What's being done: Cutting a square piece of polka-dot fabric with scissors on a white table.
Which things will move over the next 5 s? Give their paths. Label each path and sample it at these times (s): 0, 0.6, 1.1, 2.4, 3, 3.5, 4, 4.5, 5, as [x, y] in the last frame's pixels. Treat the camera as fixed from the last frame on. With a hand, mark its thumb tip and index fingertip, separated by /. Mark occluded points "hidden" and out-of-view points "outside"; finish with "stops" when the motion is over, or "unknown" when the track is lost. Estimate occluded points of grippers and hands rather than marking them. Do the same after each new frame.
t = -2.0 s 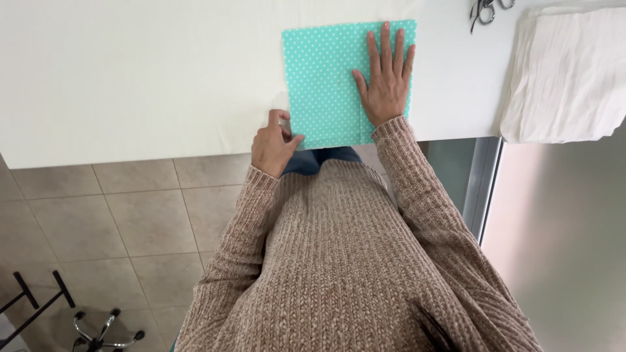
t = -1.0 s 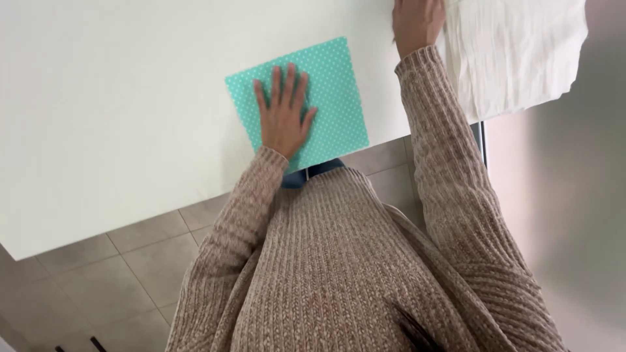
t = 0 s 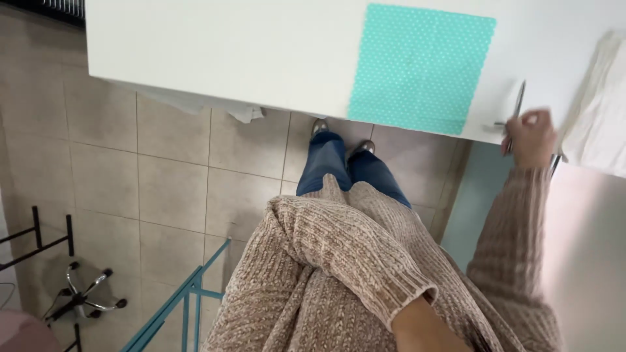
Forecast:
metal scissors: [515, 117] [405, 182] [389, 181] [386, 175] [386, 159] [385, 146] [386, 133] [388, 123] [388, 111]
left hand: [442, 239]/[463, 235] [384, 185]/[397, 177] [340, 130]/[344, 110] [345, 124]/[339, 100] [346, 123]/[339, 98] [346, 122]/[339, 95] stops
right hand: [514, 120]/[523, 120] [391, 196]/[397, 181] [378, 197]/[381, 188] [372, 188]/[378, 198] [374, 173]/[377, 183] [376, 160]/[377, 172] [377, 148]/[380, 163] [380, 140]/[386, 155] [382, 128]/[386, 145]

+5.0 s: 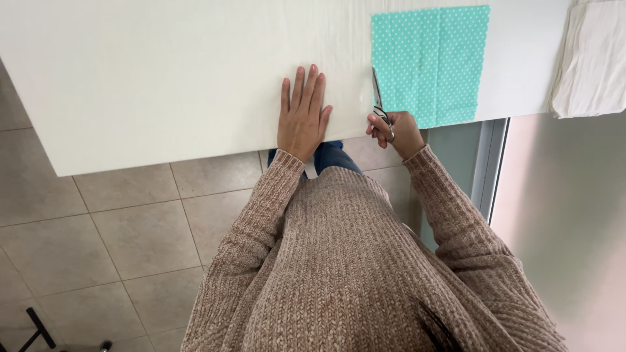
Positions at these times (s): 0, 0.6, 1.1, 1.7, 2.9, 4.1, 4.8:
metal scissors: [379, 104] [378, 85] [379, 72] [381, 61] [469, 45] outside outside
left hand: [331, 105]/[321, 73] [332, 103]/[323, 71] [332, 102]/[323, 70] [334, 102]/[325, 69] [351, 92]/[345, 60] [431, 39]/[428, 3] [432, 38]/[429, 1]
right hand: [369, 116]/[373, 135] [365, 92]/[370, 117] [364, 81]/[371, 105] [366, 71]/[374, 95] [462, 80]/[468, 74] outside outside

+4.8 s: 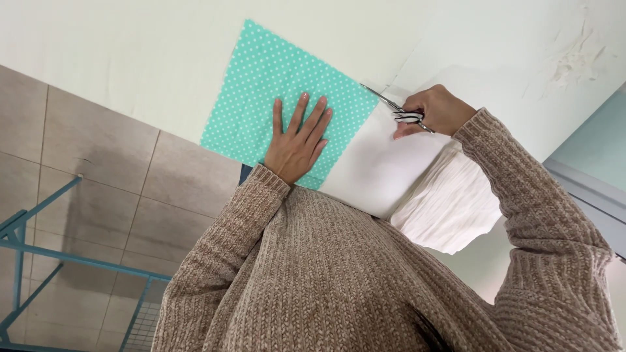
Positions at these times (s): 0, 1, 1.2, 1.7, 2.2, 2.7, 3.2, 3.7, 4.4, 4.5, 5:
metal scissors: [397, 108] [391, 101] [392, 101] [386, 96] [380, 91] [377, 86] [370, 80] [366, 76] [358, 70] [359, 69] [355, 63]
left hand: [327, 136]/[333, 107] [326, 138]/[333, 109] [325, 137]/[332, 109] [326, 138]/[332, 111] [327, 138]/[333, 111] [328, 138]/[334, 111] [327, 137]/[332, 110] [307, 111]/[302, 74] [314, 102]/[292, 62] [315, 101]/[294, 61] [308, 99]/[291, 61]
right hand: [399, 140]/[405, 124] [390, 131]/[396, 119] [391, 133]/[399, 123] [381, 129]/[389, 116] [375, 123]/[386, 111] [371, 120]/[384, 110] [363, 117]/[375, 106] [360, 110]/[370, 101] [347, 110]/[364, 100] [347, 106]/[370, 100] [343, 102]/[356, 91]

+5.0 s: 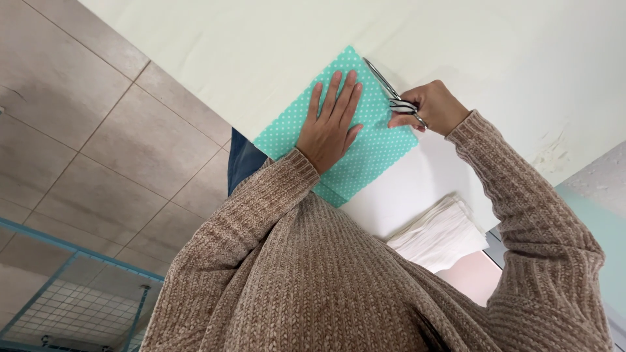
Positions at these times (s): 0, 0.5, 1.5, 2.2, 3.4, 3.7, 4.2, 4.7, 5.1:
turquoise polka-dot fabric square: [339, 129] [339, 129] [339, 129] [315, 135] [409, 266] [403, 226] [410, 204] [417, 204] [415, 195]
metal scissors: [395, 96] [391, 88] [384, 77] [445, 117] [364, 57] stops
white fabric square: hidden hidden hidden hidden hidden [431, 244] [455, 235] [458, 234] [476, 236]
left hand: [362, 118]/[362, 82] [361, 119]/[362, 82] [361, 121]/[364, 84] [300, 96]/[280, 60] [398, 242]/[392, 229] [399, 196]/[396, 191] [356, 205]/[351, 201] [358, 224]/[363, 212] [392, 211]/[360, 190]
right hand: [389, 127]/[401, 120] [383, 119]/[394, 110] [377, 106]/[388, 97] [434, 137]/[461, 113] [441, 268]/[453, 273] [438, 221]/[446, 220] [364, 236]/[370, 233] [367, 225]/[375, 225] [372, 228]/[380, 229]

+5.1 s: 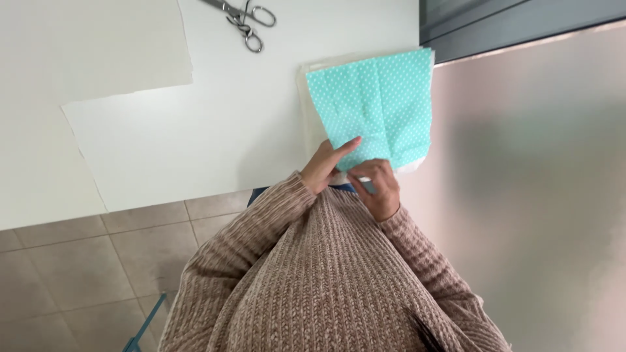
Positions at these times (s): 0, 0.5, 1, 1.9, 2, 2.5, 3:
turquoise polka-dot fabric square: [375, 110] [305, 143] [233, 65] [276, 91] [277, 95] [304, 106] [387, 115]
white fabric square: [418, 98] [437, 77] stops
left hand: [358, 145]/[342, 147] [247, 123]/[239, 99] [119, 89]/[90, 39] [126, 113]/[107, 91] [125, 113]/[103, 92] [159, 138]/[138, 118] [220, 147]/[211, 121]
right hand: [349, 174]/[352, 170] [303, 133]/[305, 125] [284, 46]/[295, 27] [305, 136]/[309, 122] [307, 140]/[311, 127] [339, 139]/[346, 126] [385, 123]/[393, 102]

